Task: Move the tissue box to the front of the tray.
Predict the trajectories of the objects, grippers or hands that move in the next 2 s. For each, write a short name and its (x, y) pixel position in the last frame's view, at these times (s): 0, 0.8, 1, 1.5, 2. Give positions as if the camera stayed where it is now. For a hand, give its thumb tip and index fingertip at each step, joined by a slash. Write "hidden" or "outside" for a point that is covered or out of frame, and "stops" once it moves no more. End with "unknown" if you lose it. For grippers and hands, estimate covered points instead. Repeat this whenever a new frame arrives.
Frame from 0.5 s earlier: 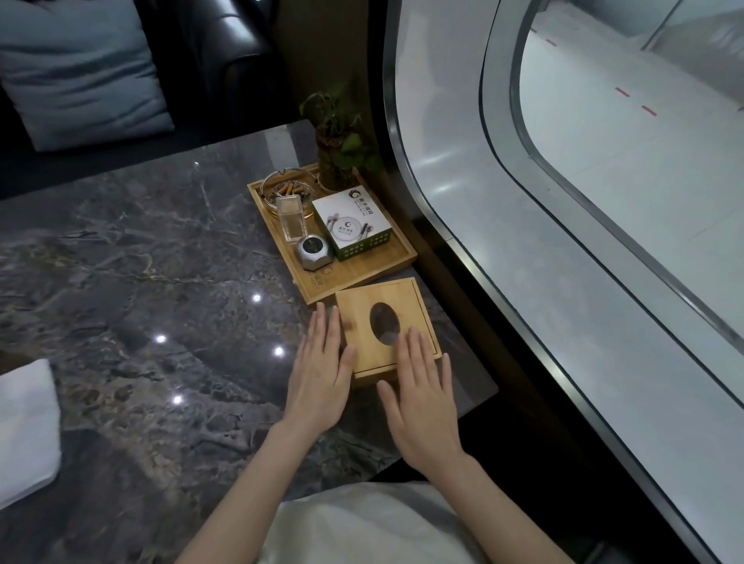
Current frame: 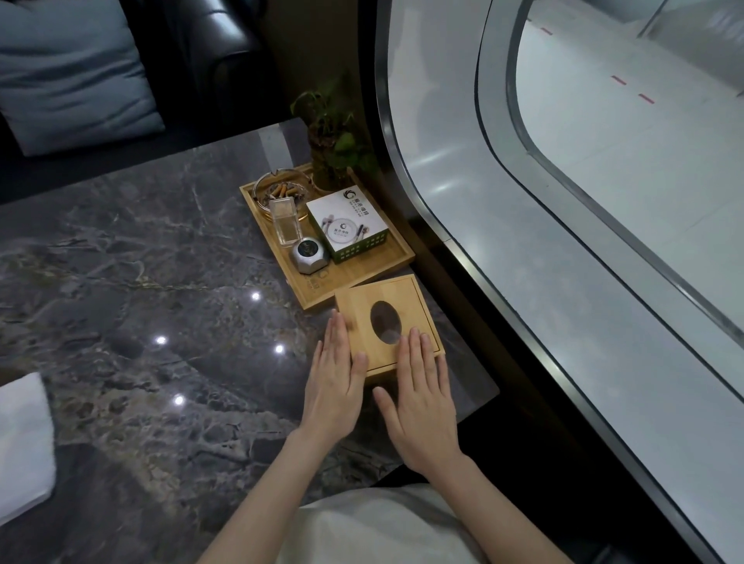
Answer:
wooden tissue box: (387, 324) (405, 294) (408, 289) stops
left hand: (366, 351)/(339, 311) (388, 318)/(359, 280) (394, 314)/(362, 279) (398, 312)/(360, 281) (382, 296)/(368, 275)
right hand: (378, 379)/(406, 335) (398, 342)/(422, 300) (405, 337)/(424, 294) (411, 332)/(428, 287) (424, 288)/(421, 272)

